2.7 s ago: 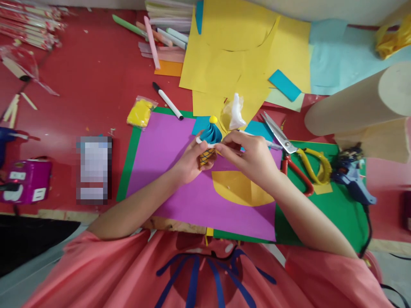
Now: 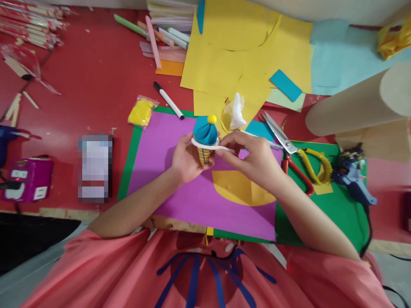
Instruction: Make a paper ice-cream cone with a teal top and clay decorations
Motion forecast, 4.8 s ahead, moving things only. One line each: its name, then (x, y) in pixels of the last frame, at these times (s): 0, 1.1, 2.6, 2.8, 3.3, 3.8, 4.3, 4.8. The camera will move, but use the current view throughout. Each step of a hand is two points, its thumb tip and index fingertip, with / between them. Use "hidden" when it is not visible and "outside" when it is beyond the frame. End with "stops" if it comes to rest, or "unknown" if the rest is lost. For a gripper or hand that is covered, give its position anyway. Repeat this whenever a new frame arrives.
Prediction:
white clay strip: (209, 147) (211, 147) (205, 137) (212, 138) (213, 139) (212, 141) stops
left hand: (192, 129)/(212, 132) (214, 145)/(213, 147) (195, 120)/(211, 141) (203, 124)/(214, 138) (207, 131)/(214, 136) (213, 142)/(219, 140) (208, 142)/(216, 132) (206, 140)/(215, 126)
right hand: (216, 152)/(219, 152) (216, 147)/(220, 148) (222, 146)/(214, 136) (220, 143)/(222, 142) (217, 143)/(218, 142) (215, 147)/(227, 142) (215, 149)/(218, 143) (216, 148)/(219, 142)

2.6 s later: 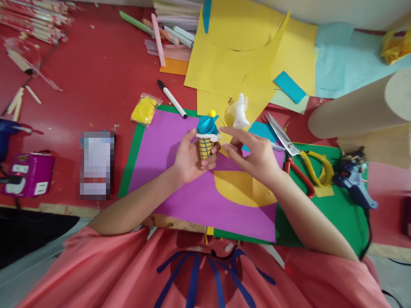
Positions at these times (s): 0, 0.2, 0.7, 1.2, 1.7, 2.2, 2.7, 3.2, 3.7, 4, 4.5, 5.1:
paper ice-cream cone with teal top: (207, 137) (211, 140) (212, 140) (214, 144) (213, 146) (214, 146) (217, 146) (226, 157) (223, 158) (228, 155) (225, 154) (225, 152)
white clay strip: (208, 137) (215, 138) (216, 139) (215, 141) (214, 143) (214, 144) (218, 148) (229, 159) (227, 158) (232, 155) (226, 152) (226, 155)
left hand: (199, 120)/(215, 141) (207, 124)/(217, 138) (211, 131)/(217, 136) (217, 142)/(222, 141) (212, 142)/(220, 132) (210, 139)/(218, 126) (207, 149)/(219, 126) (222, 166)/(230, 155) (221, 163)/(226, 154) (221, 161)/(227, 151) (220, 162)/(222, 148) (219, 160)/(215, 142)
right hand: (226, 147)/(218, 136) (224, 143)/(225, 142) (221, 143)/(221, 142) (218, 147)/(230, 142) (218, 149)/(221, 143) (219, 148)/(223, 142) (210, 161)/(213, 155) (216, 170)/(222, 176) (221, 170)/(212, 174) (217, 170)/(217, 166) (226, 163)/(218, 159) (221, 168)/(223, 157)

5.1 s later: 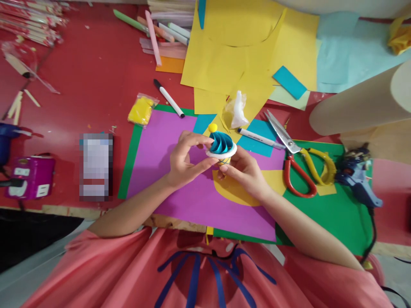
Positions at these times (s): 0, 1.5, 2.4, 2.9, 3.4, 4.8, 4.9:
left hand: (217, 160)/(211, 141) (222, 161)/(222, 155) (220, 161)/(217, 157) (227, 163)/(218, 162) (221, 156)/(213, 160) (217, 156)/(221, 154) (216, 158)/(222, 155)
right hand: (218, 168)/(220, 156) (224, 166)/(226, 174) (236, 153)/(223, 169) (228, 157)/(229, 171) (229, 153)/(220, 167) (220, 162)/(216, 169) (222, 162)/(215, 169)

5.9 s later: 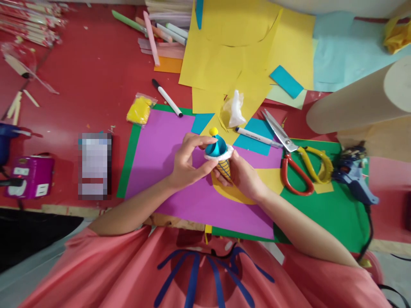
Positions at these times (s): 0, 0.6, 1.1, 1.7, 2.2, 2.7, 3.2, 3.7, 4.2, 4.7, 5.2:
paper ice-cream cone with teal top: (220, 156) (219, 160) (220, 159) (220, 159) (218, 160) (216, 162) (215, 161) (212, 164) (213, 168) (215, 158) (217, 158)
white clay strip: (220, 157) (221, 163) (220, 158) (220, 161) (221, 165) (215, 166) (216, 166) (213, 171) (215, 175) (217, 162) (221, 156)
left hand: (217, 163)/(213, 141) (218, 166)/(218, 148) (219, 161)/(218, 142) (221, 168)/(209, 139) (225, 172)/(222, 138) (222, 178)/(226, 143) (223, 179)/(223, 139) (219, 183)/(221, 139) (217, 186)/(220, 140) (222, 170)/(223, 136) (216, 156)/(221, 131)
right hand: (233, 148)/(217, 167) (230, 155)/(212, 170) (230, 153)/(213, 172) (230, 154)/(215, 170) (226, 161)/(215, 167) (226, 157)/(213, 173) (223, 162)/(211, 170) (226, 162)/(209, 177) (226, 163)/(209, 182) (225, 153)/(215, 167) (226, 146)/(211, 171)

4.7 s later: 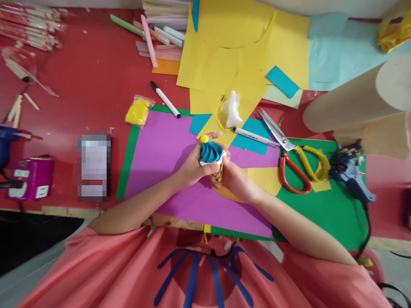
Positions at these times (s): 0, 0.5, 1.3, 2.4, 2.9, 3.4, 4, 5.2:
white clay strip: (214, 162) (218, 156) (218, 160) (216, 155) (217, 153) (220, 156) stops
left hand: (218, 169)/(220, 136) (212, 156)/(218, 131) (216, 163)/(218, 135) (215, 165)/(219, 132) (203, 158)/(221, 130) (219, 152)/(226, 143) (216, 147)/(222, 142) (217, 148)/(223, 143)
right hand: (222, 153)/(212, 166) (222, 146)/(209, 171) (220, 153)/(215, 177) (217, 157)/(220, 163) (217, 161)/(215, 166) (218, 154)/(217, 177) (215, 159)/(215, 172) (220, 153)/(216, 174)

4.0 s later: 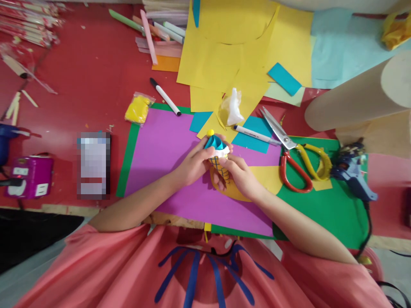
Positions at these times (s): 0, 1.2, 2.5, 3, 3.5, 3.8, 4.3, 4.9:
right hand: (216, 157)/(216, 170) (221, 152)/(217, 172) (222, 150)/(219, 170) (219, 153)/(217, 166) (219, 154)/(211, 160) (218, 151)/(215, 164) (219, 152)/(214, 162) (217, 155)/(215, 163)

